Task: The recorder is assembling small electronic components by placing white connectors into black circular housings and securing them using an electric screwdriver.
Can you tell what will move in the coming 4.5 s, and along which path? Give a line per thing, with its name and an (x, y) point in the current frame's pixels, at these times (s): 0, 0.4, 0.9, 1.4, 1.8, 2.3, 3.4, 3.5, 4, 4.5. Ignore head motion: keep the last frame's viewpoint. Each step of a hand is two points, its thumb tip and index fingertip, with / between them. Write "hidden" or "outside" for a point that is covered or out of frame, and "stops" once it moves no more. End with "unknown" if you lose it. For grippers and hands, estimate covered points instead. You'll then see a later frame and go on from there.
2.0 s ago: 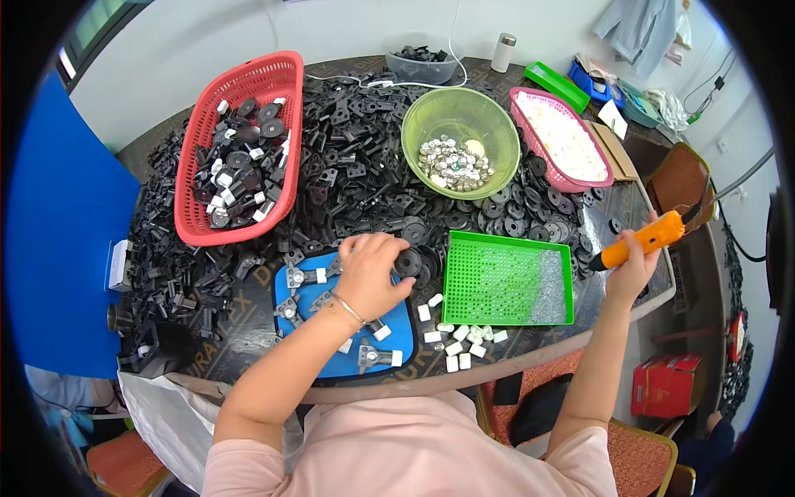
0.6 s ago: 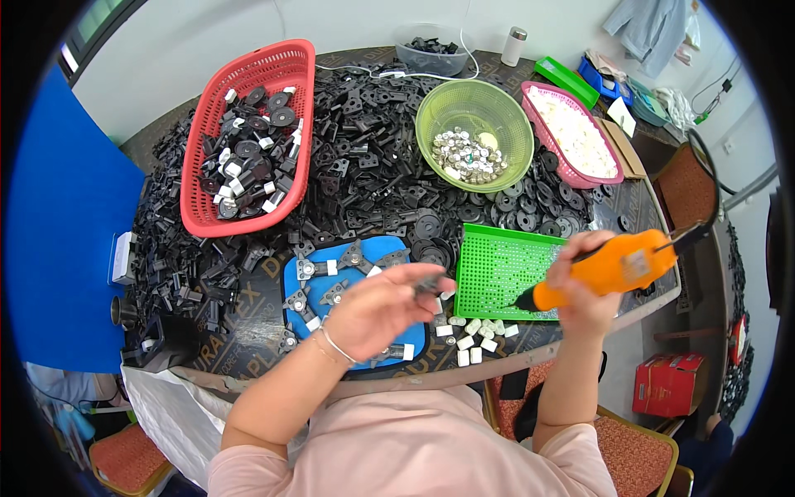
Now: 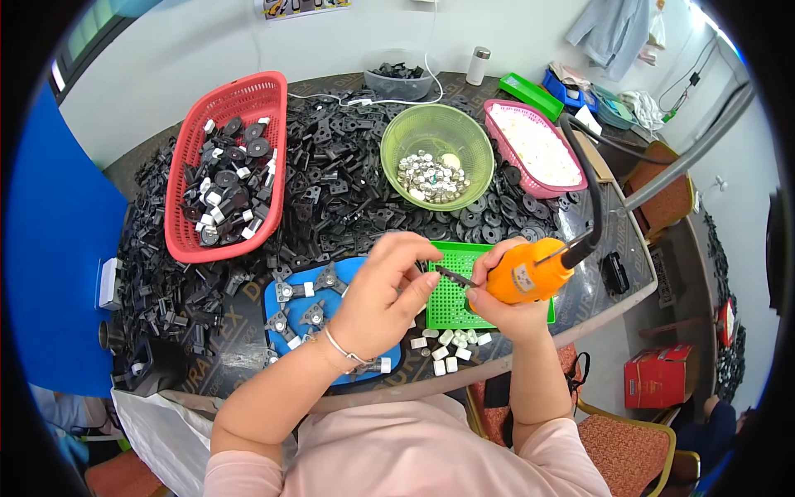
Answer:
orange electric screwdriver: (527, 272) (504, 267) (533, 265) (541, 272) (546, 274) (553, 276) (537, 287) stops
black round housing cover: (455, 276) (431, 266) (362, 270) (369, 283) stops
black round housing cover: hidden hidden hidden hidden hidden (392, 239) (352, 317) (349, 318) (354, 324) (355, 323)
left hand: (442, 286)/(444, 269) (430, 287)/(427, 249) (372, 285)/(369, 257) (374, 304)/(373, 253) (378, 288)/(367, 261) (380, 238)/(375, 235) (344, 316)/(337, 305) (351, 328)/(343, 304) (365, 339)/(350, 314) (370, 306)/(360, 280)
right hand: (468, 294)/(493, 258) (444, 288)/(471, 251) (483, 277)/(512, 245) (491, 282)/(520, 251) (495, 283)/(525, 252) (505, 285)/(533, 257) (492, 296)/(519, 267) stops

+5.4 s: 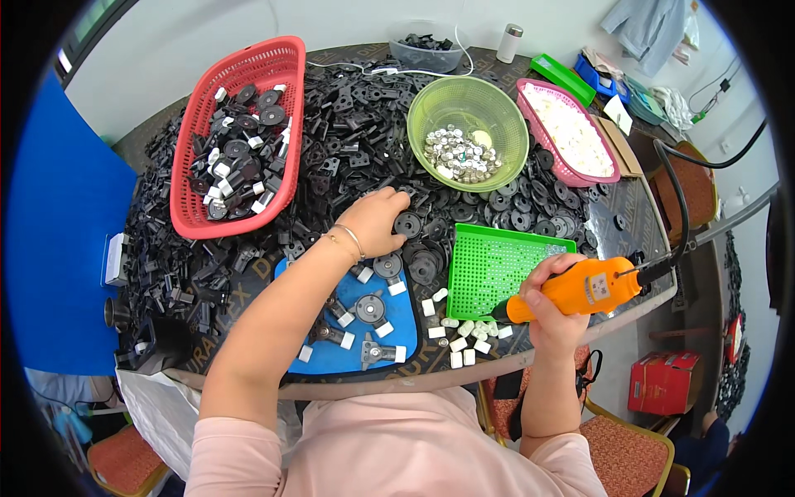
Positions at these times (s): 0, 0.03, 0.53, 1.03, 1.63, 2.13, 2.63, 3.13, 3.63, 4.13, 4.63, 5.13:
orange electric screwdriver: (576, 290) (577, 289) (580, 294) (571, 289) (574, 286) (585, 294) (573, 292) (571, 296) (573, 293) (652, 256) (642, 251) (642, 251)
black round housing cover: (407, 225) (408, 225) (382, 219) (347, 260) hidden hidden (343, 258) stops
left hand: (399, 234)/(402, 213) (401, 234)/(403, 212) (379, 239)/(380, 203) (352, 277)/(342, 249) (368, 264)/(368, 237) (434, 224)/(427, 216) (311, 283)/(307, 286) (319, 295)/(305, 288) (341, 315)/(324, 287) (394, 299)/(393, 273) (427, 287)/(425, 266) (433, 273)/(431, 261)
right hand: (525, 296)/(558, 267) (525, 296)/(558, 268) (531, 298)/(562, 270) (524, 294)/(555, 265) (526, 290)/(558, 262) (537, 298)/(570, 271) (528, 297)/(559, 268) (530, 296)/(560, 267) (530, 294)/(560, 265) (637, 238)/(654, 230) (513, 292)/(530, 265) (452, 285)/(456, 257)

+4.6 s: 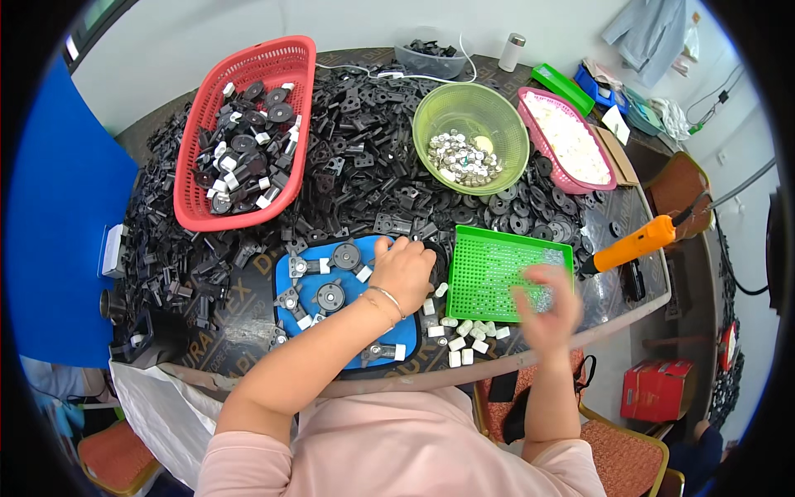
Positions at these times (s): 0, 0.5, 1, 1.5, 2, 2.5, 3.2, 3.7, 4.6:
black round housing cover: hidden (446, 264) (461, 33) hidden hidden hidden hidden hidden hidden
black round housing cover: hidden hidden hidden hidden hidden (333, 322) (300, 352) (261, 355) (254, 351)
black round housing cover: hidden hidden hidden hidden hidden (379, 292) (311, 332) (302, 301) (301, 302)
left hand: (429, 289)/(427, 268) (434, 275)/(433, 263) (382, 250)/(371, 224) (399, 292)/(399, 268) (423, 280)/(419, 264) (326, 318)/(331, 301) (309, 347)/(310, 327) (268, 370)/(259, 331) (260, 364)/(252, 328)
right hand: (514, 294)/(530, 268) (454, 287)/(458, 259) (476, 36)/(494, 41) (456, 253)/(461, 236) (441, 251)/(445, 238) (389, 282)/(374, 276) (325, 347)/(300, 311) (302, 319)/(310, 289) (309, 320)/(299, 286)

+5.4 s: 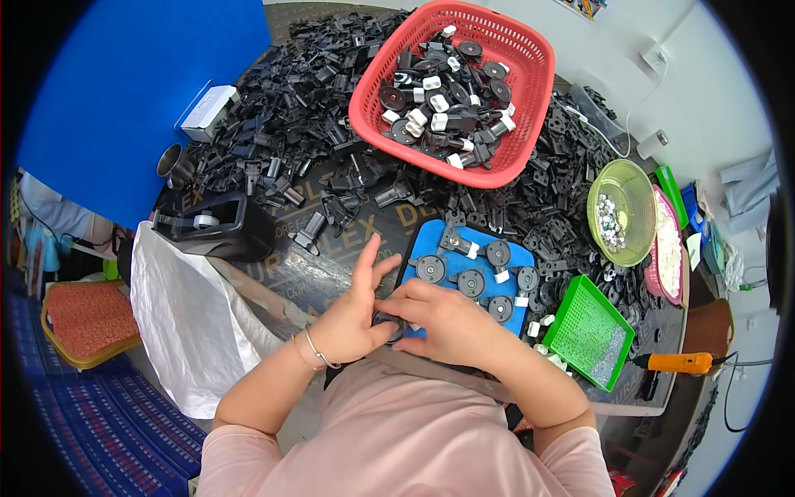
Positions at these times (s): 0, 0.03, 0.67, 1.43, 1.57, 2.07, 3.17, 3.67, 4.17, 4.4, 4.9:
black round housing cover: (388, 326) (388, 325) (404, 305) stops
black round housing cover: hidden hidden hidden hidden hidden (548, 289) (454, 238) stops
left hand: (389, 326)/(375, 236) (390, 325)/(375, 237) (385, 308)/(375, 278) (372, 298)/(368, 282) (374, 300)/(371, 284) (397, 291)/(396, 273) (401, 301)/(402, 282) stops
right hand: (401, 355)/(381, 310) (401, 354)/(383, 309) (402, 326)/(402, 287) (404, 321)/(400, 283) (405, 322)/(400, 283) (535, 305)/(543, 281) (449, 258)/(452, 219) (451, 255)/(460, 220) (452, 258)/(453, 225) stops

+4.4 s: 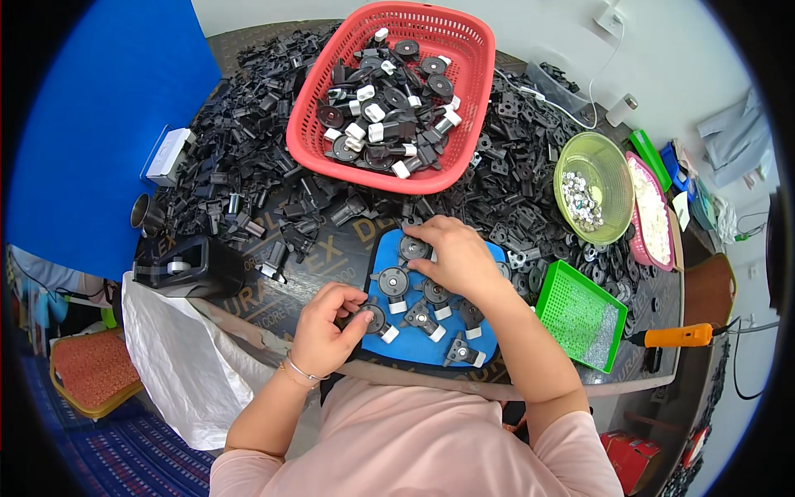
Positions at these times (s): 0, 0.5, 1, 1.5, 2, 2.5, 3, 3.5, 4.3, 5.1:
black round housing cover: hidden hidden hidden (536, 276) (525, 288) (485, 325) (464, 337) (462, 350) stops
right hand: (417, 264)/(412, 229) (421, 267)/(412, 235) (418, 264)/(408, 231) (536, 285)/(530, 263) (527, 292)/(522, 273) (486, 324)/(490, 316) (472, 322)/(475, 325) (472, 349)/(482, 336) (458, 368)/(462, 336) (509, 328)/(518, 296)

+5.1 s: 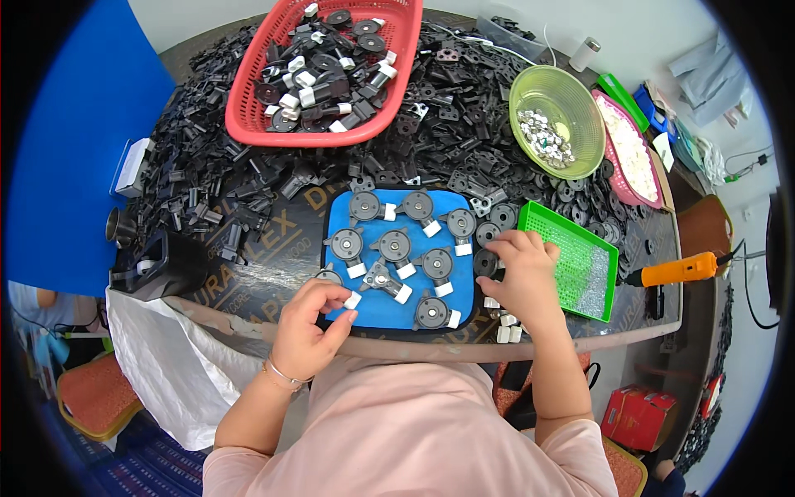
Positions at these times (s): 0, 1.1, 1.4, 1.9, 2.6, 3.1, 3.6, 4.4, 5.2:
orange electric screwdriver: (677, 270) (677, 270) (677, 270) (677, 270) (681, 272) (684, 306) (678, 319) (678, 225) (678, 225)
green perforated screw tray: (568, 262) (568, 262) (568, 262) (568, 262) (568, 262) (568, 262) (558, 264) (570, 299) (585, 303)
black round housing cover: (486, 262) (382, 277) (381, 280) (382, 279) (382, 279) (382, 279) hidden hidden hidden
right hand: (485, 282)/(488, 245) (382, 299)/(382, 260) (383, 303)/(384, 263) (445, 293)/(456, 250) (677, 262)/(695, 262) (678, 293)/(692, 274) (676, 302)/(691, 300) (652, 341)/(641, 296) (672, 355)/(656, 309)

